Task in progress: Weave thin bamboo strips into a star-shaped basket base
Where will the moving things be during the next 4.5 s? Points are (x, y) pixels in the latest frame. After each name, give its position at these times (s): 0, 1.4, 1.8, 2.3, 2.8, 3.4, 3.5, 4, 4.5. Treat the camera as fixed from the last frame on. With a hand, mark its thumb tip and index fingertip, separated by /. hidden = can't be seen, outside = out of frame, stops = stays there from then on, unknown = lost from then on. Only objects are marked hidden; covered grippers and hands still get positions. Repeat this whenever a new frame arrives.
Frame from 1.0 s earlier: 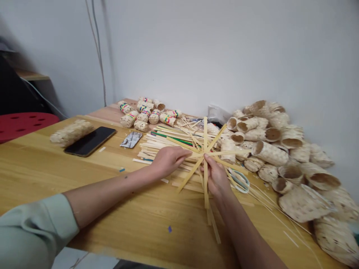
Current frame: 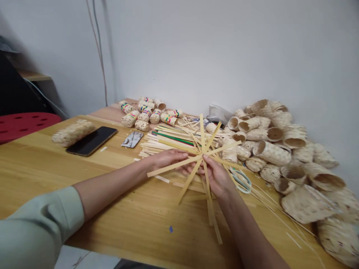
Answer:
star-shaped bamboo strip base: (203, 155) (187, 165) (188, 163) (189, 163) (203, 155) (199, 156) (200, 154) (198, 157) (198, 157)
left hand: (190, 157)/(197, 160) (184, 145)/(187, 149) (180, 144)/(183, 147) (181, 143)/(182, 145) (182, 150)/(188, 153) (198, 164)/(198, 174) (195, 161)/(199, 172) (191, 155)/(199, 167) (189, 157)/(199, 167)
right hand: (202, 155)/(201, 157) (185, 165)/(187, 170) (189, 162)/(188, 165) (190, 162)/(189, 164) (204, 155)/(205, 157) (200, 157)/(196, 164) (201, 157)/(197, 164) stops

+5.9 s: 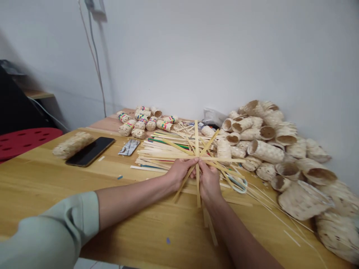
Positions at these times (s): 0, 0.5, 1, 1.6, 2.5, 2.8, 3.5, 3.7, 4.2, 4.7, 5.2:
star-shaped bamboo strip base: (197, 158) (188, 149) (189, 152) (189, 152) (188, 152) (188, 151) (191, 152) (192, 152) (186, 151) (195, 154) (149, 105)
left hand: (201, 157)/(199, 166) (189, 150)/(190, 153) (189, 153)/(189, 157) (189, 152)/(187, 156) (189, 151)/(187, 158) (189, 151)/(186, 157) (193, 152)/(193, 160) (194, 153)/(197, 161) (189, 150)/(190, 157) (196, 153)/(196, 162) (150, 106)/(152, 110)
right hand: (198, 157)/(198, 161) (198, 156)/(198, 157) (188, 161)/(190, 160) (190, 160)/(192, 159) (198, 154)/(195, 159) (201, 153)/(200, 156) (207, 150)/(207, 156) (206, 151)/(208, 157) (221, 148)/(232, 134) (199, 154)/(199, 154) (213, 202)/(207, 184)

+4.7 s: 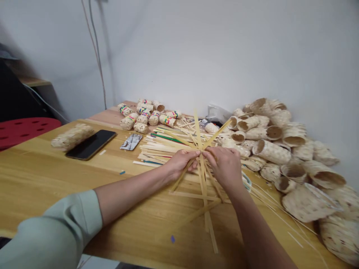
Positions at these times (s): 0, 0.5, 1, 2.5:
star-shaped bamboo strip base: (201, 152) (156, 96) (154, 128) (194, 179)
long pale bamboo strip: (208, 215) (208, 215) (196, 174) hidden
pale bamboo strip: (205, 199) (205, 199) (193, 163) hidden
left hand: (203, 151)/(202, 160) (156, 97)/(159, 103) (155, 129)/(155, 131) (198, 180)/(197, 188)
right hand: (205, 151)/(204, 152) (219, 202)/(213, 183) (194, 171)/(185, 166) (195, 180)/(196, 180)

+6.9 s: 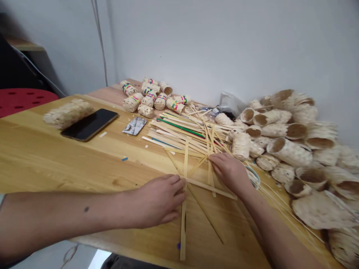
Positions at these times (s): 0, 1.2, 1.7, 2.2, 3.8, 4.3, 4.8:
yellowish flat bamboo strip: hidden (273, 143) (240, 132) (208, 165) (188, 185) stops
right hand: (215, 163)/(210, 159) (271, 149)/(266, 148) (244, 148)/(242, 152) (224, 172)/(212, 165) (198, 202)/(190, 199) (201, 199)/(193, 199) (204, 196)/(193, 194)

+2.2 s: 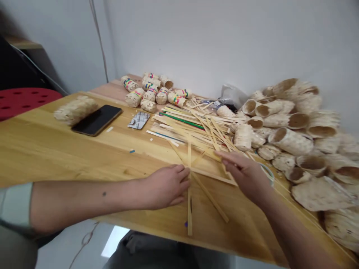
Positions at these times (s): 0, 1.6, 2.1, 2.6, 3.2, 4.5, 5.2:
yellowish flat bamboo strip: (210, 155) (192, 174) (191, 171) (191, 172) (193, 172) (193, 178) (195, 179)
right hand: (226, 161)/(215, 154) (201, 188)/(194, 186) (205, 186)/(197, 186) (207, 183)/(197, 181) (220, 188)/(207, 182) (209, 203)/(201, 194) (209, 203)/(201, 193)

